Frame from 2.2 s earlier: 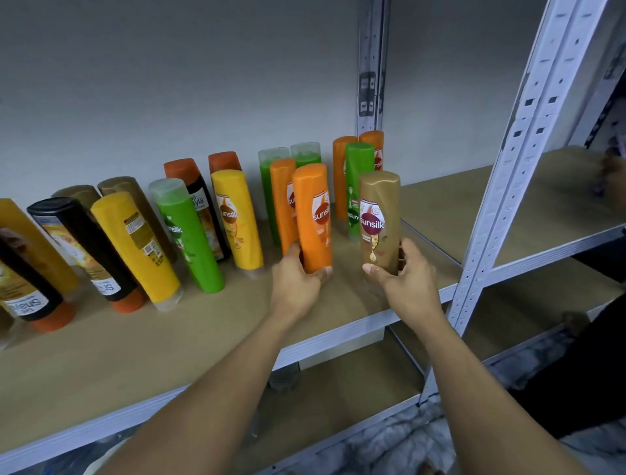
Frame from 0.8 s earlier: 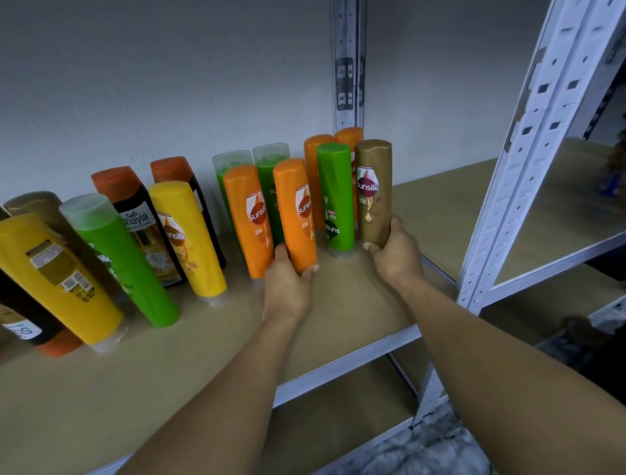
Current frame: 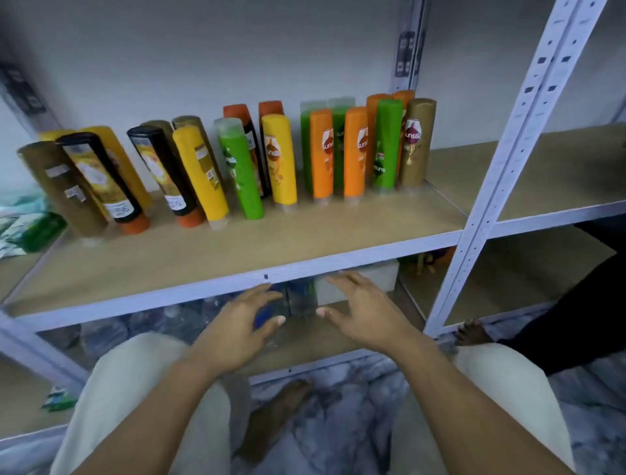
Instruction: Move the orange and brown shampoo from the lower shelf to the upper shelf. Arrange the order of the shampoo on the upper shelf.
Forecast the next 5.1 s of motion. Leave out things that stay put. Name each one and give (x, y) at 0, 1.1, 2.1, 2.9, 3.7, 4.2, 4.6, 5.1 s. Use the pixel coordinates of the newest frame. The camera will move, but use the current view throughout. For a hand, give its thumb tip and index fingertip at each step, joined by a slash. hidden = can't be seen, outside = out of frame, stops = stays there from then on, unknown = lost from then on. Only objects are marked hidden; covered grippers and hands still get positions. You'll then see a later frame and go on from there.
left hand: (283, 316)/(282, 291) (277, 360)/(274, 336) unknown
right hand: (319, 305)/(328, 273) (300, 349)/(312, 324) unknown

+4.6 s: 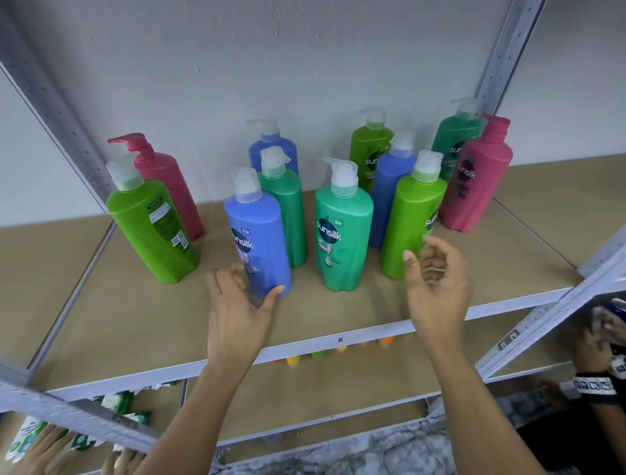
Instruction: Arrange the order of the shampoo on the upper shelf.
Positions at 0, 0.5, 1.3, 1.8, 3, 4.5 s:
teal pump bottle: (342, 233) (342, 233) (354, 217) (356, 217) (339, 208) (339, 208)
lime green pump bottle: (412, 222) (417, 222) (437, 216) stops
pink pump bottle: (475, 182) (475, 182) (480, 177) (490, 218) (309, 285) (95, 276)
left hand: (279, 289)/(244, 273) (356, 281)/(317, 240) (356, 270)/(327, 226) (355, 272)/(328, 229) (324, 319)/(300, 281) (123, 307)/(102, 282)
right hand: (406, 255)/(428, 238) (389, 258)/(431, 217) (456, 202)/(487, 180) (465, 247)/(487, 226) (346, 307)/(341, 280) (190, 290)/(197, 257)

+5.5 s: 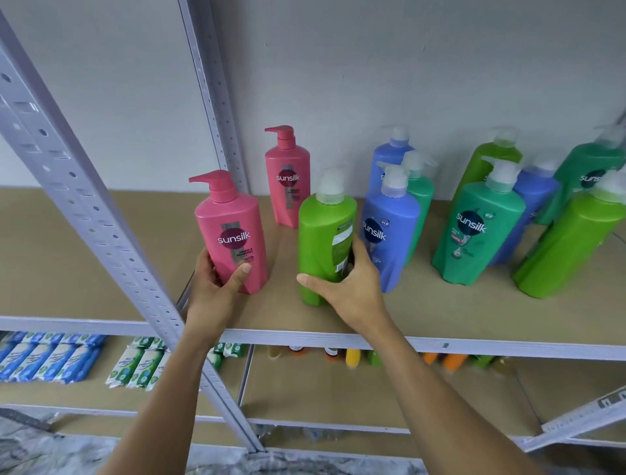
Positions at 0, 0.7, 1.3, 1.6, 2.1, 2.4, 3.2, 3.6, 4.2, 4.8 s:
blue pump bottle: (388, 235) (388, 235) (388, 235) (388, 235) (388, 235) (388, 235) (383, 233) (384, 235) (387, 233) (375, 229)
pink pump bottle: (232, 239) (252, 240) (272, 229) (283, 211) stops
lime green pump bottle: (326, 245) (469, 262) (463, 262) (463, 262) (463, 262) (463, 262) (472, 262) (540, 272) outside outside
left hand: (250, 264)/(228, 246) (276, 280)/(250, 251) (289, 268)/(268, 241) (298, 247)/(275, 222) (306, 241)/(269, 223) (306, 244)/(266, 229) (401, 277)/(368, 246) (402, 277)/(370, 244) (407, 280)/(371, 238) (397, 274)/(363, 235)
right hand: (298, 277)/(331, 232) (431, 288)/(477, 251) (477, 301)/(481, 288) (478, 301)/(483, 287) (478, 300)/(485, 286) (478, 302)/(484, 289) (448, 306)/(482, 275) (503, 311)/(540, 288) (589, 299)/outside (441, 282)/(460, 250)

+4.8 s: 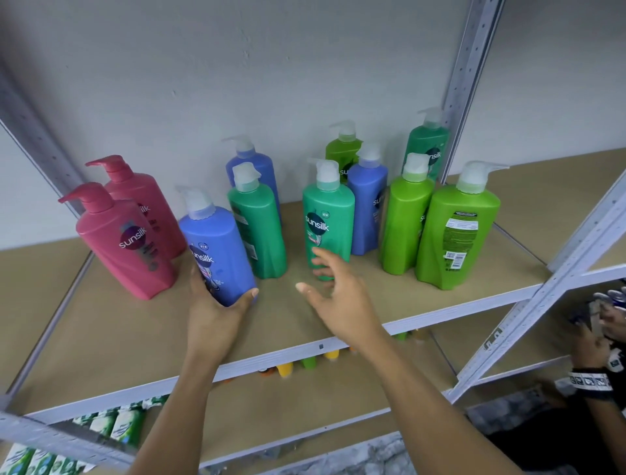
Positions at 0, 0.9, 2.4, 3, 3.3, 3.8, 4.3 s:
blue pump bottle: (217, 252) (215, 253) (262, 216) (256, 212) stops
teal pump bottle: (328, 221) (328, 221) (328, 221) (328, 221) (327, 226) (306, 247) (212, 251)
teal pump bottle: (258, 227) (316, 253) (388, 248) stops
left hand: (258, 289)/(217, 257) (250, 295)/(216, 257) (287, 254)/(257, 225) (326, 267)/(297, 241) (347, 269)/(315, 233) (331, 291)/(299, 256) (243, 291)/(215, 257)
right hand: (298, 287)/(313, 250) (302, 293)/(321, 261) (366, 291)/(395, 254) (367, 293)/(394, 257) (368, 291)/(397, 254) (367, 292)/(394, 257) (363, 294)/(386, 259)

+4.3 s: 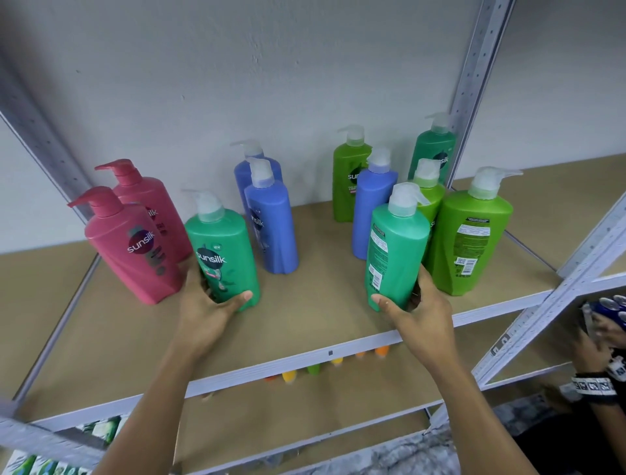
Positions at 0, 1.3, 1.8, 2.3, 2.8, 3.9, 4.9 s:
teal pump bottle: (222, 257) (198, 247) (196, 231) stops
teal pump bottle: (396, 255) (244, 279) stops
blue pump bottle: (372, 204) (372, 204) (374, 203) (372, 197) (347, 237) (284, 257) (285, 256)
left hand: (252, 297)/(224, 262) (224, 295)/(191, 251) (221, 294)/(190, 254) (220, 296)/(192, 256) (220, 296)/(193, 257) (212, 286)/(199, 269) (246, 314)/(215, 292)
right hand: (373, 300)/(397, 265) (344, 262)/(367, 231) (335, 235)/(392, 212) (354, 227)/(385, 212) (330, 269)/(353, 249) (298, 294)/(311, 259) (384, 277)/(400, 254)

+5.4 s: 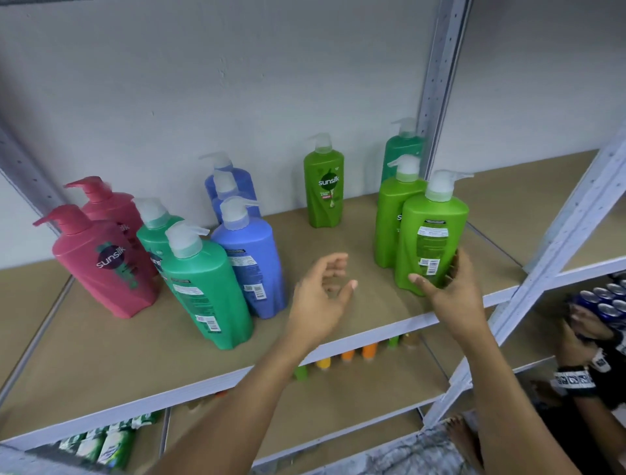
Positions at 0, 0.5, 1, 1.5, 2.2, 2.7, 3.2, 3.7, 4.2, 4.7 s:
teal pump bottle: (156, 241) (156, 241) (156, 241) (156, 241) (156, 241) (156, 241) (156, 241) (156, 241) (166, 250) (153, 272)
lime green pump bottle: (393, 217) (402, 218) (394, 217) (341, 201) (346, 206) (340, 205) stops
lime green pump bottle: (430, 241) (458, 226) (448, 216) (449, 216) (445, 219) (392, 229) (374, 226) stops
left hand: (354, 285)/(348, 258) (399, 259)/(382, 233) (399, 249)/(377, 230) (351, 229)/(334, 214) (357, 256)/(330, 228) (352, 294)/(334, 280) (352, 298)/(342, 284) (225, 347)/(230, 339) (190, 299)/(166, 265) (186, 307)/(166, 278)
right hand: (409, 279)/(436, 247) (435, 260)/(470, 230) (430, 254)/(453, 224) (430, 253)/(452, 225) (430, 260)/(450, 227) (383, 276)/(400, 233) (363, 270)/(384, 234) (313, 299)/(318, 282) (224, 330)/(249, 284) (187, 341)/(230, 306)

